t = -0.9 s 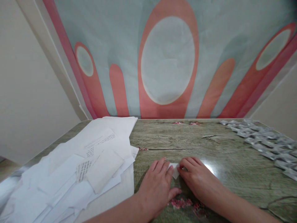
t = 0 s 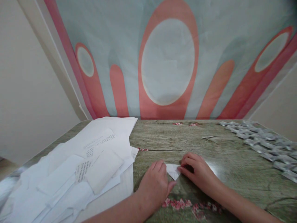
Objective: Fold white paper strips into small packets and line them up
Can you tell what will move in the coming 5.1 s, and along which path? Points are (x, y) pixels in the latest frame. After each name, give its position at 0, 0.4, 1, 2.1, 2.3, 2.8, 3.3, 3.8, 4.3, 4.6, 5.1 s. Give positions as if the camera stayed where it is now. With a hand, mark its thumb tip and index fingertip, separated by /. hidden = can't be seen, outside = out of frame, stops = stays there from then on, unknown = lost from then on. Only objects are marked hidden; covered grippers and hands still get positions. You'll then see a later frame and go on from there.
left hand: (175, 184)/(169, 172) (168, 173)/(166, 173) (170, 177)/(169, 165) (170, 176)/(170, 177) (169, 173)/(167, 174) (168, 171)/(165, 171) (168, 172)/(167, 167) (174, 178)/(177, 174) (172, 181)/(176, 173) (168, 181)/(169, 174) (168, 181)/(166, 181)
right hand: (180, 169)/(182, 170) (181, 174)/(181, 170) (180, 175)/(181, 175) (181, 174)/(179, 177) (181, 170)/(183, 175) (180, 169)/(184, 173) (180, 169)/(184, 172) (182, 169)/(180, 169) (182, 180)/(178, 177) (185, 180)/(182, 180) (186, 177)/(183, 177)

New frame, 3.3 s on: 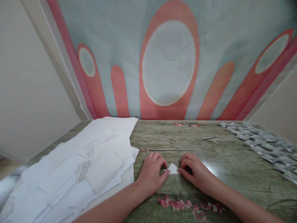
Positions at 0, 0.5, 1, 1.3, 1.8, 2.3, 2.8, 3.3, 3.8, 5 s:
small folded white paper: (173, 169) (172, 169) (172, 169) (173, 169) (173, 170) (173, 168) (172, 168) (171, 168) (175, 159) (177, 158)
left hand: (168, 172)/(168, 168) (174, 178)/(177, 174) (172, 181)/(176, 173) (168, 182)/(170, 174) (168, 181)/(167, 181) (170, 183)/(170, 181) (166, 178)/(166, 182) (167, 175)/(167, 167) (174, 163)/(175, 163) (174, 162)/(175, 162)
right hand: (181, 169)/(184, 172) (182, 169)/(180, 169) (183, 181)/(178, 177) (185, 181)/(183, 180) (186, 177)/(184, 178) (182, 179)/(178, 175) (184, 171)/(179, 167) (180, 167)/(181, 171) (184, 162)/(183, 165) (185, 162)/(182, 161)

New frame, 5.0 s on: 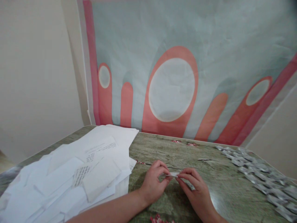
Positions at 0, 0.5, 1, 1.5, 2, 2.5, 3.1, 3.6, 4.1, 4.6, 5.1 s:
left hand: (170, 178)/(171, 178) (171, 177)/(171, 178) (170, 175)/(169, 170) (167, 171)/(168, 168) (168, 170)/(169, 169) (169, 172)/(170, 173) (169, 171)/(168, 173) (169, 172)/(171, 172) (172, 172)/(173, 173) (169, 172)/(170, 165) (172, 181)/(173, 179)

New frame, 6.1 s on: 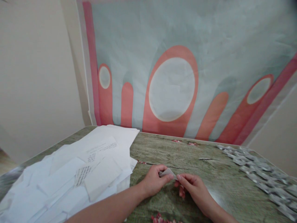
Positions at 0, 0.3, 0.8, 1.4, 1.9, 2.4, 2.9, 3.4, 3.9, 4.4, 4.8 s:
small folded white paper: (169, 173) (168, 173) (170, 177) (174, 170) (174, 171) (174, 170) (174, 172) (176, 172) (176, 174) (176, 175) (175, 172)
left hand: (173, 177)/(170, 180) (172, 178)/(170, 180) (173, 181)/(171, 179) (164, 160)/(169, 169) (168, 163)/(172, 177) (165, 160)/(171, 173) (168, 165)/(174, 173) (171, 168)/(176, 179) (173, 173)/(177, 185) (175, 177)/(178, 182) (173, 174)/(173, 166)
right hand: (178, 176)/(175, 186) (177, 179)/(176, 187) (176, 184)/(178, 192) (179, 178)/(181, 187) (179, 178)/(180, 188) (178, 176)/(177, 185) (178, 177)/(178, 186) (180, 176)/(182, 185) (181, 176)/(182, 184) (181, 176)/(183, 185) (181, 173)/(181, 182)

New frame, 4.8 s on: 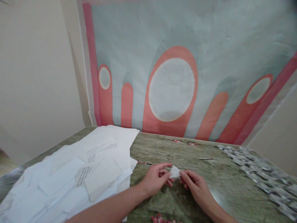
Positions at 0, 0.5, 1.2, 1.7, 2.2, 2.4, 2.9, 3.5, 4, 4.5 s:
small folded white paper: (175, 172) (174, 171) (174, 169) (174, 171) (175, 169) (177, 172) (177, 172) (176, 178) (176, 179) (174, 180)
left hand: (173, 174)/(173, 166) (169, 171)/(170, 165) (170, 174)/(171, 165) (169, 169)/(171, 166) (170, 172)/(170, 166) (172, 175)/(172, 163) (173, 177)/(175, 164) (179, 193)/(178, 171) (175, 188)/(180, 176) (171, 182)/(176, 172)
right hand: (181, 173)/(181, 183) (180, 173)/(180, 183) (182, 171)/(182, 180) (182, 172)/(184, 181) (179, 176)/(179, 180) (178, 178)/(175, 179) (178, 179)/(175, 180) (178, 182)/(177, 186) (178, 182)/(178, 186) (180, 180)/(174, 178)

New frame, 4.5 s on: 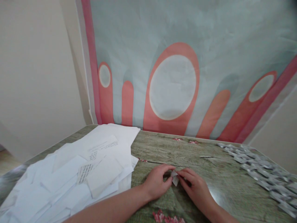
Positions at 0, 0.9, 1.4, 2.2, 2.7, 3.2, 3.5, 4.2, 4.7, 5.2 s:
left hand: (172, 179)/(176, 170) (174, 190)/(178, 178) (175, 187)/(176, 178) (171, 181)/(168, 181) (169, 177)/(170, 178) (171, 179)/(170, 178) (171, 178)/(170, 178) (171, 174)/(167, 173) (170, 174)/(167, 172) (170, 174)/(170, 173)
right hand: (181, 178)/(175, 175) (183, 184)/(175, 179) (183, 187)/(176, 182) (180, 183)/(176, 185) (179, 180)/(177, 183) (178, 178)/(179, 183) (177, 177)/(179, 183) (177, 175)/(178, 180) stops

